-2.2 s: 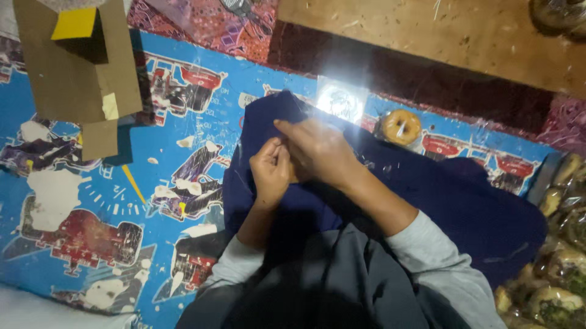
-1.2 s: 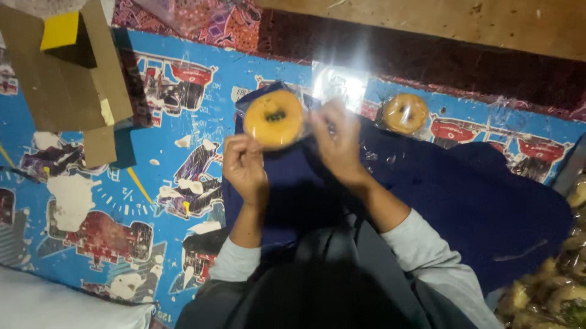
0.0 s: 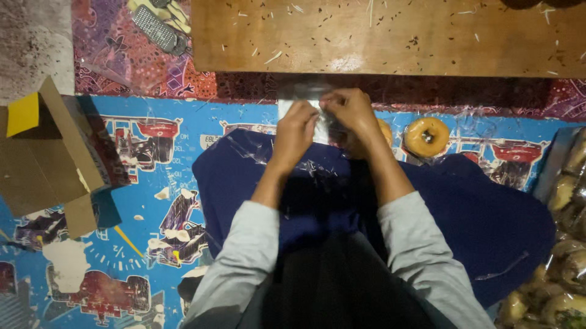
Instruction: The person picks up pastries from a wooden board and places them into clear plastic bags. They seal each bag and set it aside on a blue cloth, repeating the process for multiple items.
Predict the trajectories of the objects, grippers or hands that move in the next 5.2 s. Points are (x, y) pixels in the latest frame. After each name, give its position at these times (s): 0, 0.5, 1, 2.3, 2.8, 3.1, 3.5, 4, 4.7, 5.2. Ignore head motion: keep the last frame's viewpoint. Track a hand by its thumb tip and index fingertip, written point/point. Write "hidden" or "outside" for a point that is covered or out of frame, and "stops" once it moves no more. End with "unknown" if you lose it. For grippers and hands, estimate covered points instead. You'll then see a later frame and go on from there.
chocolate and cheese donut: hidden hidden hidden outside (481, 84) (392, 75) (402, 66) (271, 172) (236, 233) (239, 205)
clear plastic bag with green print: (309, 117) (316, 115) (364, 111) (380, 76) (361, 50) (388, 61) (395, 66) (267, 172) (233, 232) (237, 205)
left hand: (314, 115)/(310, 105) (293, 105)/(290, 97) (344, 78)/(342, 67) (356, 51)/(365, 45) (330, 35)/(352, 27) (343, 54)/(378, 21) (396, 128)/(382, 112) (278, 196)/(277, 188) (228, 206)/(231, 197) (212, 227)/(199, 210)
right hand: (322, 104)/(329, 102) (359, 118)/(362, 103) (365, 140)/(375, 115) (525, 46)/outside (466, 116)/(506, 48) (387, 106)/(440, 52) (393, 105)/(445, 55) (296, 183)/(295, 153) (223, 221)/(204, 211) (260, 215)/(257, 182)

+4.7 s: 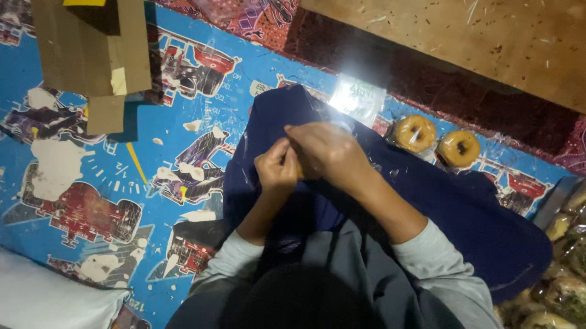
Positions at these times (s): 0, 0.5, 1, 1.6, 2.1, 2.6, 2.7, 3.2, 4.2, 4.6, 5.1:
wrapped donut: (459, 148) (459, 148) (459, 148) (459, 148) (461, 161) (504, 152) (453, 177) (447, 162) hidden hidden hidden
chocolate and cheese donut: (300, 166) (308, 142) (298, 128) (317, 140) (485, 149) (536, 138) (474, 155) (470, 145) hidden hidden hidden
clear plastic bag with green print: (299, 164) (306, 142) (298, 127) (315, 140) (485, 149) (536, 136) (474, 155) (470, 145) hidden hidden hidden
left hand: (292, 143)/(296, 136) (290, 148)/(278, 130) (268, 137)/(274, 140) (299, 147)/(299, 153) (482, 130)/(474, 118) (459, 109)/(457, 119) (466, 131)/(471, 137) (478, 155)/(481, 125) (380, 103)/(381, 93) (369, 98)/(368, 93) (367, 92)/(360, 92)
right hand: (304, 145)/(295, 128) (318, 162)/(320, 132) (335, 120)/(330, 129) (370, 128)/(381, 121) (509, 150)/(501, 155) (511, 160)/(552, 144) (484, 186)/(518, 159) (464, 164)/(472, 151) outside (563, 195)/(577, 184) (430, 101)/(432, 99)

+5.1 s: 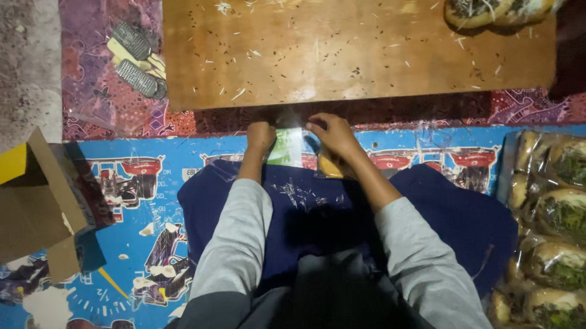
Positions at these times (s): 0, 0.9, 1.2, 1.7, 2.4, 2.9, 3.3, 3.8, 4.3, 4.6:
chocolate and cheese donut: (476, 11) (476, 11) (476, 11) (476, 11) (347, 97) (290, 101) (234, 149) (215, 191) (201, 230) (190, 228)
clear plastic bag with green print: (287, 144) (284, 148) (305, 129) (326, 93) (300, 80) (294, 103) (241, 150) (226, 181) (213, 219) (209, 218)
left hand: (273, 126)/(268, 128) (256, 132)/(254, 127) (289, 145)/(279, 131) (293, 71)/(308, 67) (270, 78)/(290, 53) (311, 135)/(292, 112) (260, 181)/(221, 169) (244, 208)/(230, 194) (176, 219)/(180, 220) (175, 222)/(183, 221)
right hand: (308, 125)/(314, 119) (303, 150)/(306, 132) (295, 140)/(300, 102) (468, 56)/outside (345, 126)/(365, 71) (296, 123)/(313, 78) (253, 157)/(267, 122) (237, 199)/(238, 161) (313, 73)/(313, 70) (294, 41)/(303, 40)

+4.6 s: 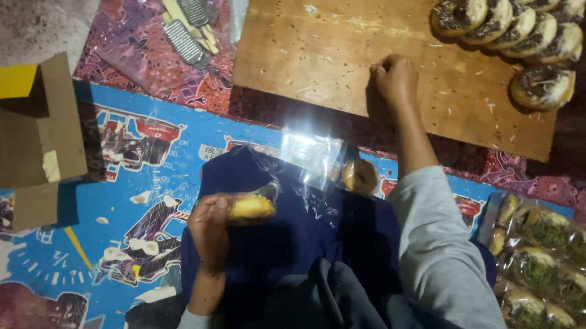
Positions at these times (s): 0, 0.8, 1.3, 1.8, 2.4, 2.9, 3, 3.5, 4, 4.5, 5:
chocolate and cheese donut: (249, 208) (237, 206) (244, 208) (224, 213) (228, 215) (246, 209) (239, 212) (252, 213) (243, 206) (319, 184) (404, 172)
clear plastic bag with green print: (254, 204) (244, 204) (250, 206) (224, 211) (227, 211) (249, 205) (239, 210) (252, 213) (243, 205) (317, 183) (404, 172)
left hand: (222, 200)/(228, 201) (215, 203)/(222, 203) (224, 200)/(230, 200) (227, 201)/(234, 197) (228, 197)/(234, 190) (236, 202)/(240, 194) (228, 203)/(232, 195) (208, 204)/(232, 192) (219, 204)/(223, 215) (304, 190)/(302, 189) (319, 150)/(324, 146)
right hand: (373, 63)/(378, 65) (315, 23)/(318, 21) (295, 113)/(292, 111) (247, 211)/(236, 199) (247, 201)/(238, 192) (272, 160)/(260, 143) (296, 146)/(293, 133) (268, 202)/(262, 185) (268, 184)/(274, 191) (343, 164)/(338, 162) (414, 165)/(414, 157)

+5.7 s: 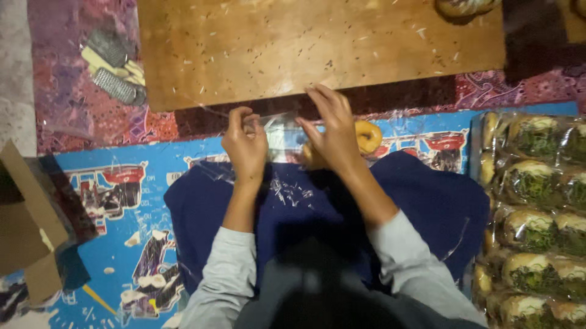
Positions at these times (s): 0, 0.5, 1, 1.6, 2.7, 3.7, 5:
chocolate and cheese donut: (465, 6) (465, 6) (450, 6) (321, 86) (277, 103) (215, 245) (198, 201)
clear plastic bag with green print: (279, 135) (340, 105) (312, 73) (309, 73) (266, 112) (199, 251) (185, 208)
left hand: (258, 124)/(252, 112) (323, 96)/(317, 77) (281, 54)/(299, 51) (254, 70)/(277, 39) (302, 175)/(292, 150) (189, 231)/(193, 222) (168, 234)/(174, 236)
right hand: (302, 129)/(302, 114) (331, 134)/(335, 104) (450, 39)/outside (315, 110)/(340, 55) (284, 134)/(296, 92) (187, 242)/(164, 234) (214, 189)/(221, 193)

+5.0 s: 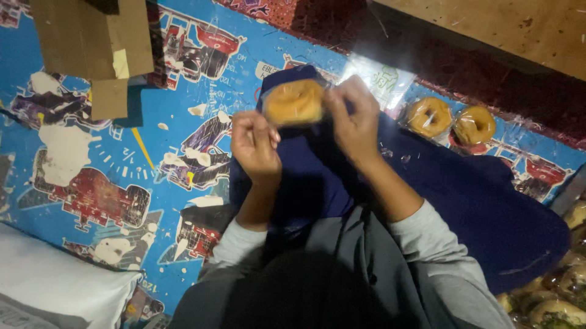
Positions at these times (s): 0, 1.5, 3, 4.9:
chocolate and cheese donut: (473, 125) (487, 104) hidden hidden
clear plastic bag with green print: (473, 125) (487, 104) hidden hidden
chocolate and cheese donut: (294, 103) (516, 90) hidden (454, 117)
clear plastic bag with green print: (294, 103) (516, 87) hidden (454, 117)
left hand: (263, 122)/(266, 127) (507, 90)/(490, 86) (452, 106)/(445, 111) (452, 118)/(462, 114)
right hand: (334, 98)/(333, 106) (514, 103)/(512, 91) outside (499, 151)/(526, 134)

